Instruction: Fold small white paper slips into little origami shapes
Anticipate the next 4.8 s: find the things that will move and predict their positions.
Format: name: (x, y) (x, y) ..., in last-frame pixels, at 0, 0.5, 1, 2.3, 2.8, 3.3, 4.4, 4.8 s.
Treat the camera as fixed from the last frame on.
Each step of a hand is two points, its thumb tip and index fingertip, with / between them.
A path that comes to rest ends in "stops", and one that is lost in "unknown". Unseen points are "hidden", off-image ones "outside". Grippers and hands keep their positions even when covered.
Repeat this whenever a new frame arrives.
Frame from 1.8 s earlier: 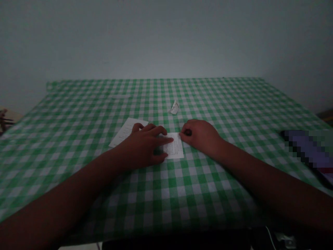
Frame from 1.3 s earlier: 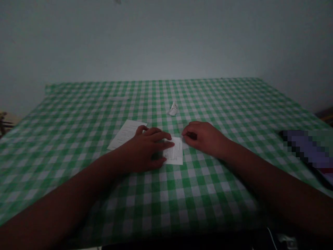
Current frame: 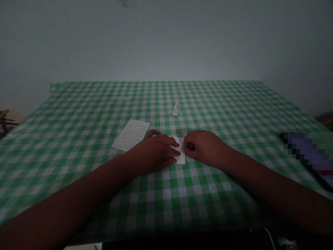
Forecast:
right hand: (186, 145)/(187, 146) (186, 141)/(187, 142) (186, 139)/(188, 141) (186, 151)/(189, 153) (186, 154)/(188, 156) (186, 153)/(188, 155) (192, 132)/(189, 133) (188, 151)/(181, 155)

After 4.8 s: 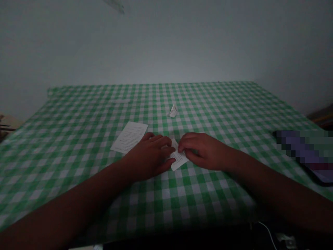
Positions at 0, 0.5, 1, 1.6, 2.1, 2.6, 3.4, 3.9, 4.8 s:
small white printed paper slip: (176, 154) (174, 159) (174, 160) (173, 162) (173, 162) stops
left hand: (173, 162)/(175, 153) (167, 158)/(178, 149) (174, 160)/(166, 155) (168, 159)/(174, 156) (168, 158)/(174, 156) (172, 163)/(176, 156) (177, 166)/(176, 158) (178, 167)/(175, 157) (177, 167)/(174, 154)
right hand: (186, 152)/(179, 156) (188, 160)/(190, 163) (183, 159)/(180, 158) (182, 162)/(182, 165) (186, 160)/(187, 165) stops

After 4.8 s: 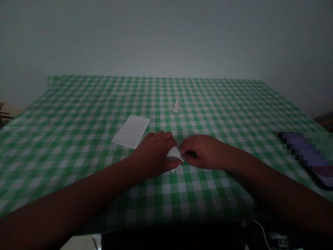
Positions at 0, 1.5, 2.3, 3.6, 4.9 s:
left hand: (178, 163)/(175, 150) (178, 163)/(173, 145) (175, 162)/(175, 146) (177, 161)/(175, 145) (171, 147)/(174, 142)
right hand: (185, 158)/(186, 160) (193, 163)/(195, 166) (193, 163)/(187, 167) (183, 157)/(187, 154) (181, 143)/(181, 143)

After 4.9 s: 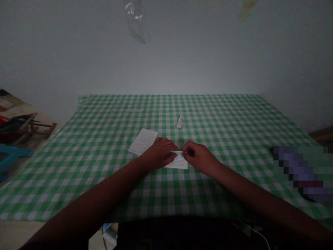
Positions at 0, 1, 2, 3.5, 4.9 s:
small white printed paper slip: (177, 160) (180, 156) (181, 152) (181, 154) (182, 156)
left hand: (176, 157)/(178, 153) (178, 159)/(177, 156) (177, 158)/(180, 157) (176, 159)/(181, 156) (176, 161)/(182, 159)

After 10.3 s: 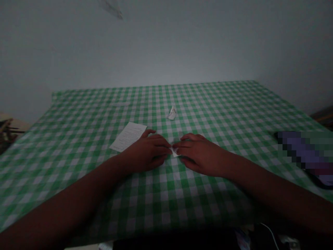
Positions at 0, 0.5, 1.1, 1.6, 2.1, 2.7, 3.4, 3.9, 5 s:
small white printed paper slip: (174, 151) (175, 151) (180, 158) (170, 160) (171, 159) (170, 152) stops
left hand: (165, 157)/(173, 156) (162, 158)/(174, 156) (170, 159)/(172, 156) (171, 155)/(170, 152) (171, 156)/(170, 155) (166, 153)/(167, 147) (160, 150)/(163, 150) (156, 153)/(164, 153) (156, 150)/(163, 150)
right hand: (182, 159)/(174, 156) (182, 158)/(176, 157) (182, 154)/(181, 157) (181, 158)/(175, 158) (179, 168)/(175, 155) (178, 161)/(171, 151) (176, 161)/(167, 156) (175, 166)/(165, 155) (176, 161)/(169, 154)

